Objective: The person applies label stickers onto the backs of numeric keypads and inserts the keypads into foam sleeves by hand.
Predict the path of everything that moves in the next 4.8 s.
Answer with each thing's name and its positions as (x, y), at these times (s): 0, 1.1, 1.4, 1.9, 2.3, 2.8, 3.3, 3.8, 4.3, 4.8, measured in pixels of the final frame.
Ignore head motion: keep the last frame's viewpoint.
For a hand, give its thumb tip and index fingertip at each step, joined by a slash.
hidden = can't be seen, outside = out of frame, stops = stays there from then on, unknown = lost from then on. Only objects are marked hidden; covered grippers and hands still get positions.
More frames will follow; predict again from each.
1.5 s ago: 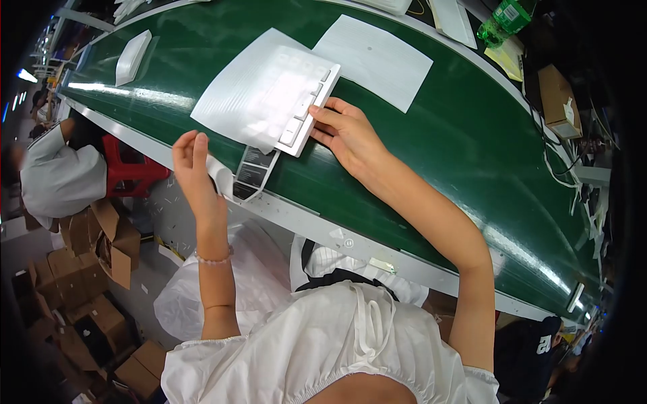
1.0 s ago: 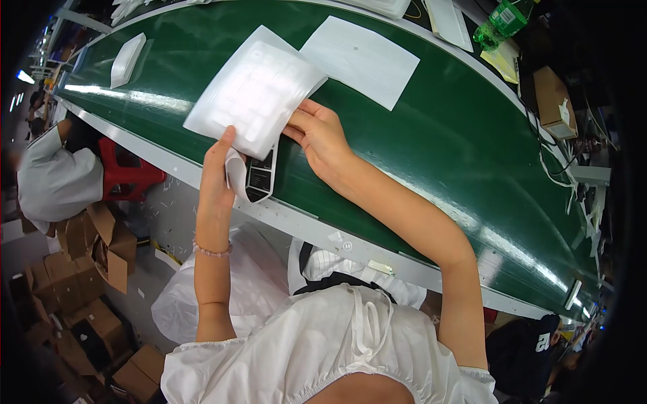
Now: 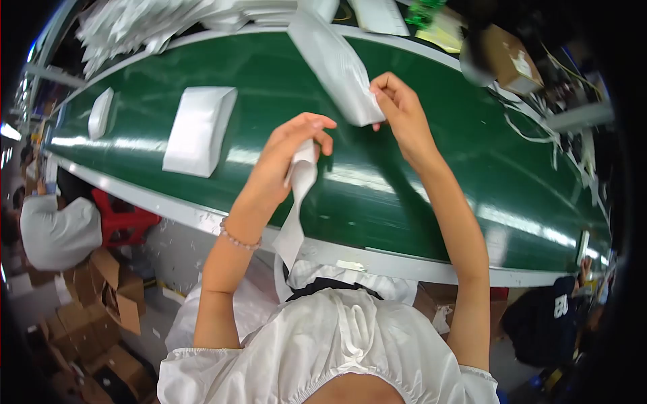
white foam sleeve with small spot: (334, 66) (377, 85) (368, 80) (419, 154) (423, 201) (411, 178) (414, 195) (395, 205) (389, 189) (374, 195)
strip of black label stickers: (296, 207) (371, 201) (418, 200) (438, 179) (432, 196) (430, 204) (418, 214) (415, 210) (411, 210) (409, 209)
left hand: (314, 125)/(328, 127) (349, 123)/(352, 122) (337, 112)/(334, 105) (378, 135)/(398, 159) (384, 150)/(384, 168) (378, 138)/(377, 132) (395, 172)/(397, 151) (391, 168)/(396, 143) (392, 163)/(391, 151) (393, 161)/(393, 154)
right hand: (370, 95)/(367, 97) (413, 163)/(411, 159) (429, 143)/(429, 137) (456, 134)/(458, 122) (441, 141)/(439, 130) (442, 153)/(444, 144) (425, 161)/(430, 156) (426, 162)/(432, 152) (419, 158)/(419, 152) (467, 82)/(479, 67)

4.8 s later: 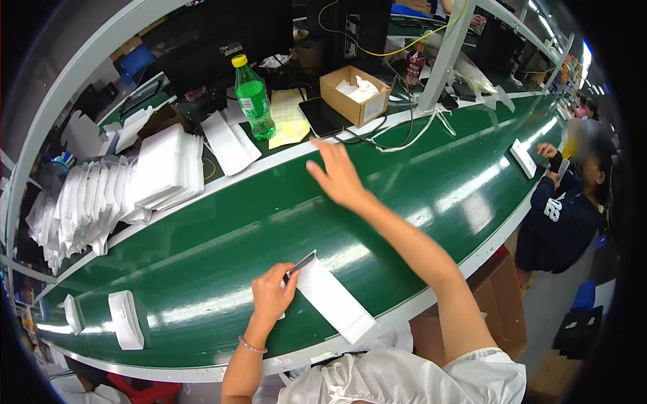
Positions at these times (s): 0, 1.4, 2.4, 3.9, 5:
white foam sleeve with small spot: (280, 314) (248, 284) (285, 318) (292, 318) (298, 320)
strip of black label stickers: (330, 296) (318, 295) (333, 310) (333, 310) (335, 291)
black smartphone: (321, 117) (346, 74) (362, 93) stops
left hand: (294, 272)/(291, 268) (284, 268)/(280, 263) (300, 280)/(294, 281) (301, 285)/(295, 289) (302, 285)/(298, 292)
right hand: (312, 167)/(315, 144) (348, 97)/(363, 67) (313, 272)/(313, 269) (321, 280)/(329, 280) (565, 318)/(485, 333)

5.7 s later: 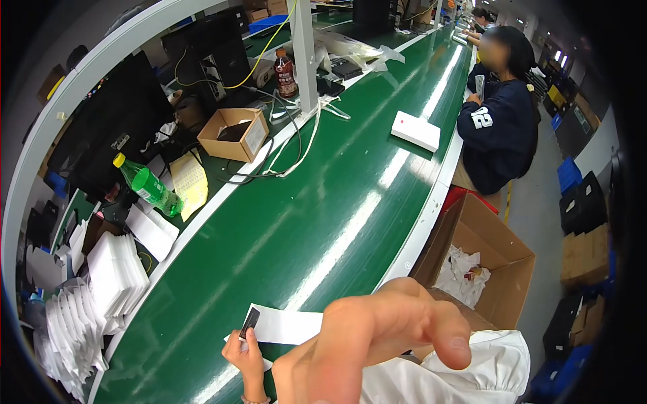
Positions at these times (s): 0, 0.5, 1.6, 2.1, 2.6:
right hand: (478, 355)/outside (439, 393)/outside (506, 298)/(408, 366) (484, 310)/(379, 374) (477, 298)/(378, 361)

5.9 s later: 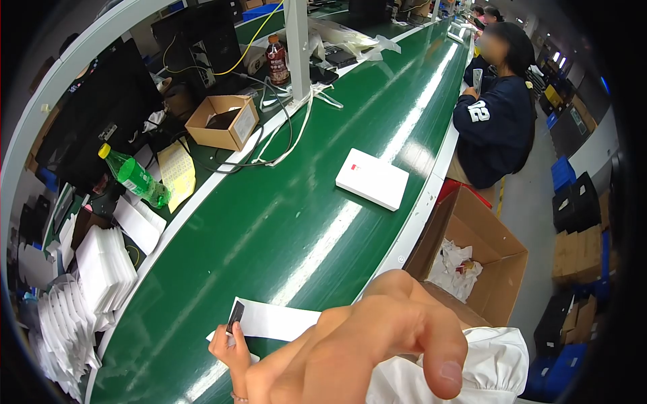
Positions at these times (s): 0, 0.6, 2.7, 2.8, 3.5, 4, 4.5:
white foam sleeve with small spot: hidden hidden (250, 357) (250, 357) (250, 357) (209, 339) (210, 339)
right hand: outside (520, 324)/(461, 386) outside outside (477, 391)/(445, 402) outside outside

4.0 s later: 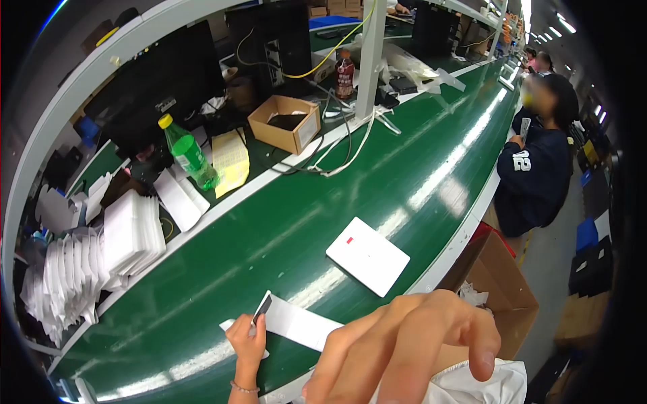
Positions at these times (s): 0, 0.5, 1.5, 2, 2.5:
right hand: (486, 393)/outside (484, 382)/(455, 395) (512, 355)/(482, 368) (524, 340)/(494, 351) (533, 344)/(507, 352)

